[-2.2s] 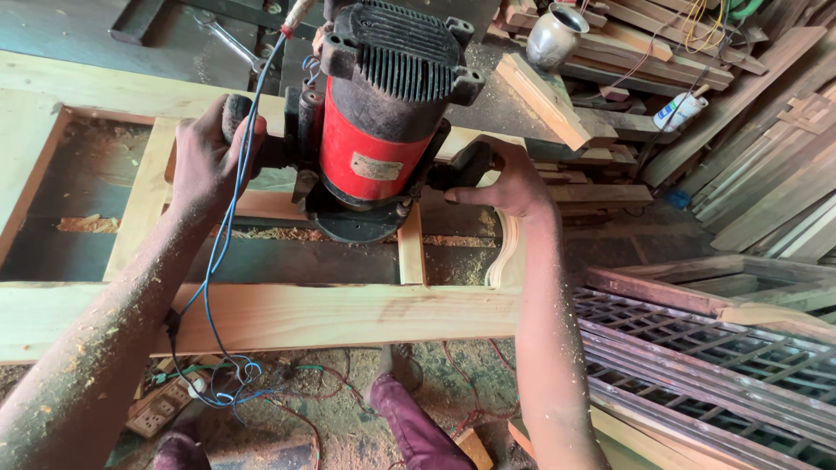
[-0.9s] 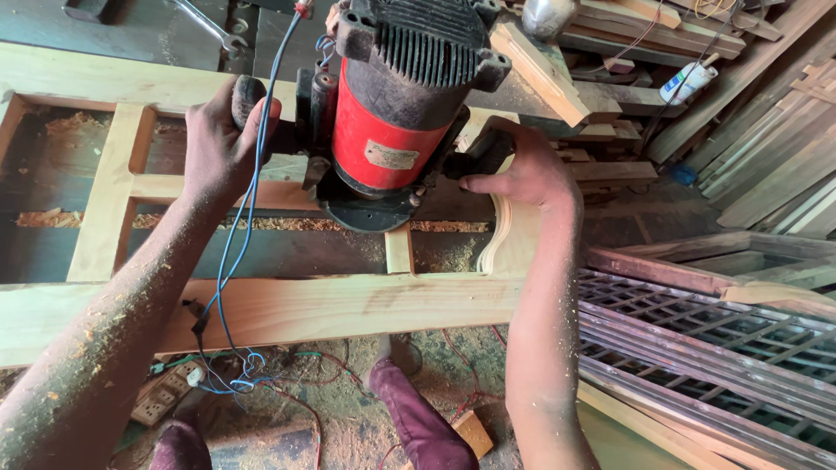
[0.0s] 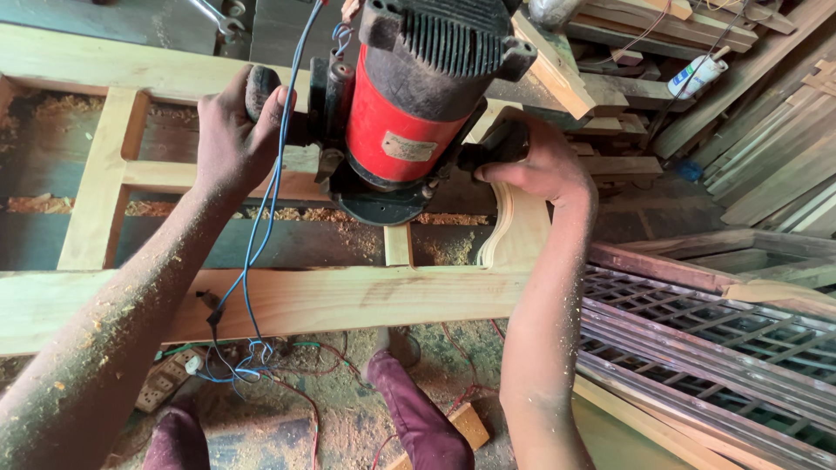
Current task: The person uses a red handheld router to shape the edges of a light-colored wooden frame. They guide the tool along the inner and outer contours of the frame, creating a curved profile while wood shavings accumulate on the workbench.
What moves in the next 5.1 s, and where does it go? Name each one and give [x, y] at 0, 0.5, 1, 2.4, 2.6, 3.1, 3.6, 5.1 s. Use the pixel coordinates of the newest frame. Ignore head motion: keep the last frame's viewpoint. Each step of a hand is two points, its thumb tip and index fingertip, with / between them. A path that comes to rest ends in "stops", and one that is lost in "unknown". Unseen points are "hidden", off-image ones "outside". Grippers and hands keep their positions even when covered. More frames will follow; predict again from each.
red handheld router: [408, 110] [418, 112] [417, 104] [402, 119] [401, 115] [397, 114] [387, 114] [354, 102]
left hand: [290, 89]/[270, 112] [293, 92]/[273, 114] [285, 96]/[271, 140] [267, 107]/[251, 143] [264, 113]/[259, 131] [260, 112]/[246, 137] [249, 96]/[241, 128] [183, 69]/[186, 114]
right hand: [482, 179]/[491, 143] [506, 109]/[498, 120] [508, 94]/[489, 109] [474, 112]/[478, 123] [474, 111]/[478, 123] [462, 106]/[467, 120] [456, 106]/[460, 123] [433, 108]/[436, 115]

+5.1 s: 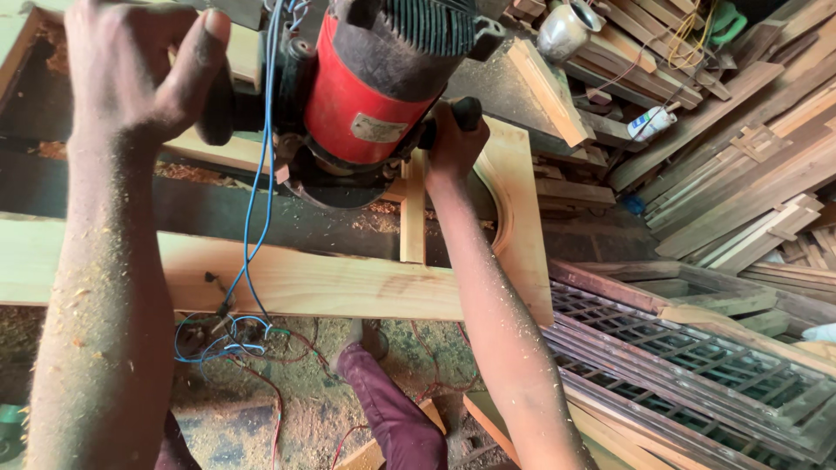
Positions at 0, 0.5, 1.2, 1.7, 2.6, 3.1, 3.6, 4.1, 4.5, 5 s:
red handheld router: [370, 91] [360, 95] [353, 94] [340, 89] [318, 78] [302, 71] [281, 62] [273, 55] [261, 54] [240, 47]
left hand: [215, 36]/[202, 81] [202, 46]/[184, 76] [200, 84]/[172, 87] [188, 73]/[153, 84] [126, 66]/[124, 64] [97, 58]/[96, 63] [77, 58]/[72, 56] [71, 39]/[67, 21] [51, 33]/[41, 30] [34, 32]/outside
right hand: [439, 108]/[441, 115] [435, 106]/[436, 113] [433, 102]/[435, 109] [418, 98]/[420, 105] [400, 89]/[402, 98] [387, 82]/[388, 91] [373, 73]/[375, 86] [364, 69]/[370, 85] [356, 67]/[365, 86] [345, 64]/[355, 85]

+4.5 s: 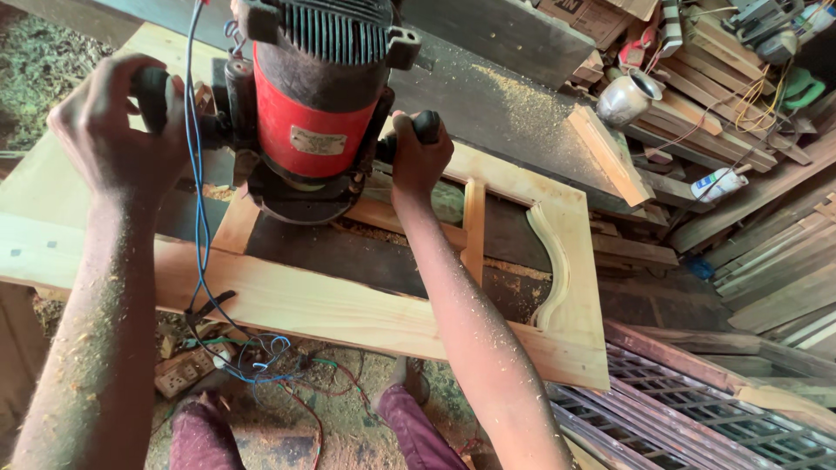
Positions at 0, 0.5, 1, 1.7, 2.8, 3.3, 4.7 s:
red handheld router: [315, 107] [299, 101] [292, 85] [307, 58] [320, 35] [320, 36] [371, 62]
left hand: [159, 95]/[152, 93] [148, 94]/[116, 84] [148, 59]/[145, 46] [157, 33]/[149, 25] [174, 9]/[170, 0] [164, 8]/[174, 3] [231, 44]/[230, 34]
right hand: [399, 116]/[406, 133] [389, 114]/[397, 132] [390, 114]/[395, 132] [399, 85]/[402, 101] [408, 75]/[410, 92] [411, 77]/[410, 93] [448, 90]/[448, 106]

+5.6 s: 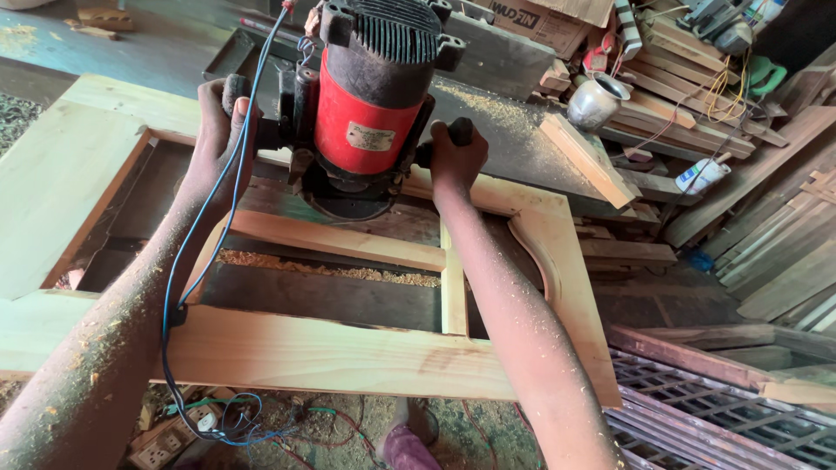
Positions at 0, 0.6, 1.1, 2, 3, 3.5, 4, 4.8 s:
red handheld router: [371, 107] [386, 116] [403, 118] [433, 121] [445, 128] [448, 145] [448, 159] [442, 172]
left hand: [243, 100]/[243, 93] [268, 108]/[263, 98] [285, 113]/[280, 104] [323, 117]/[315, 103] [337, 110]/[335, 101] [336, 111]/[337, 131] [333, 112]/[326, 151] [333, 135]/[320, 167]
right hand: [439, 128]/[440, 140] [453, 132]/[456, 144] [463, 137]/[471, 151] [491, 141]/[496, 154] [503, 153]/[505, 163] [505, 166]/[507, 175] [506, 178]/[506, 183] [496, 197]/[499, 185]

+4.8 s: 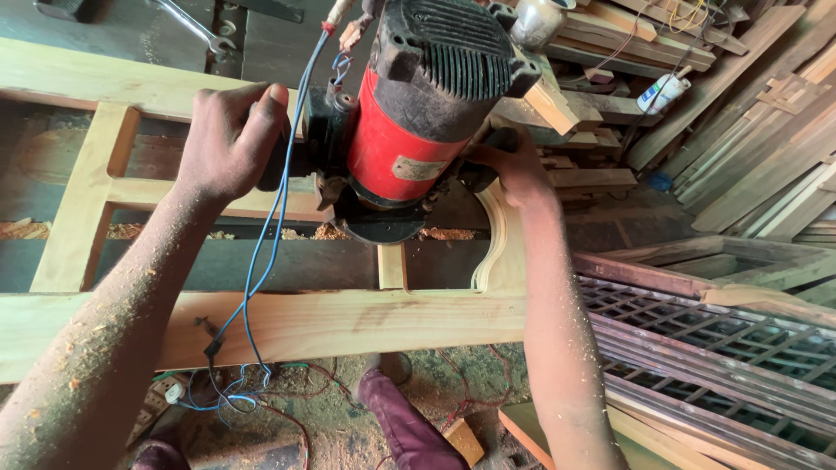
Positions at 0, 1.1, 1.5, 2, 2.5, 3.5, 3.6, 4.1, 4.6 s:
red handheld router: [413, 128] [418, 131] [410, 133] [402, 134] [373, 126] [311, 114] [299, 108] [237, 87] [187, 84]
left hand: [279, 91]/[267, 131] [286, 136]/[272, 145] [266, 178]/[258, 147] [263, 187]/[257, 140] [227, 173]/[224, 131] [143, 170]/[140, 124] [128, 166]/[125, 126] [55, 150]/[54, 123] outside
right hand: [471, 152]/[474, 137] [486, 151]/[494, 143] [478, 144]/[488, 137] [475, 141]/[488, 133] [453, 136]/[461, 131] [407, 123]/[410, 125] [395, 119]/[395, 123] [350, 101]/[350, 109] [309, 90]/[313, 103]

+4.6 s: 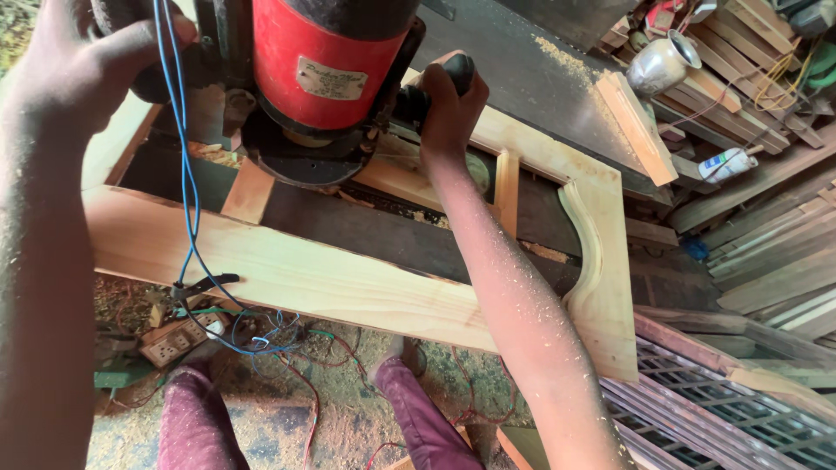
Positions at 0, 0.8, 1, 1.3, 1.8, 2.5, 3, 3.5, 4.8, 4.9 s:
red handheld router: [329, 42] [331, 42] [320, 51] [303, 23] [236, 64] [305, 67] [368, 71] [581, 181] [541, 287] [540, 293]
left hand: [166, 41]/[169, 32] [153, 13]/[168, 20] [160, 25]/[165, 30] [157, 11]/[151, 15] [135, 31]/[122, 37] unknown
right hand: [432, 71]/[432, 84] [433, 70]/[435, 82] [425, 70]/[429, 83] [417, 64]/[421, 76] [438, 57]/[431, 31] [463, 25]/[421, 54] [494, 61]/[481, 67] [609, 202]/[595, 208] [607, 279]/[583, 283] [605, 283]/[581, 288]

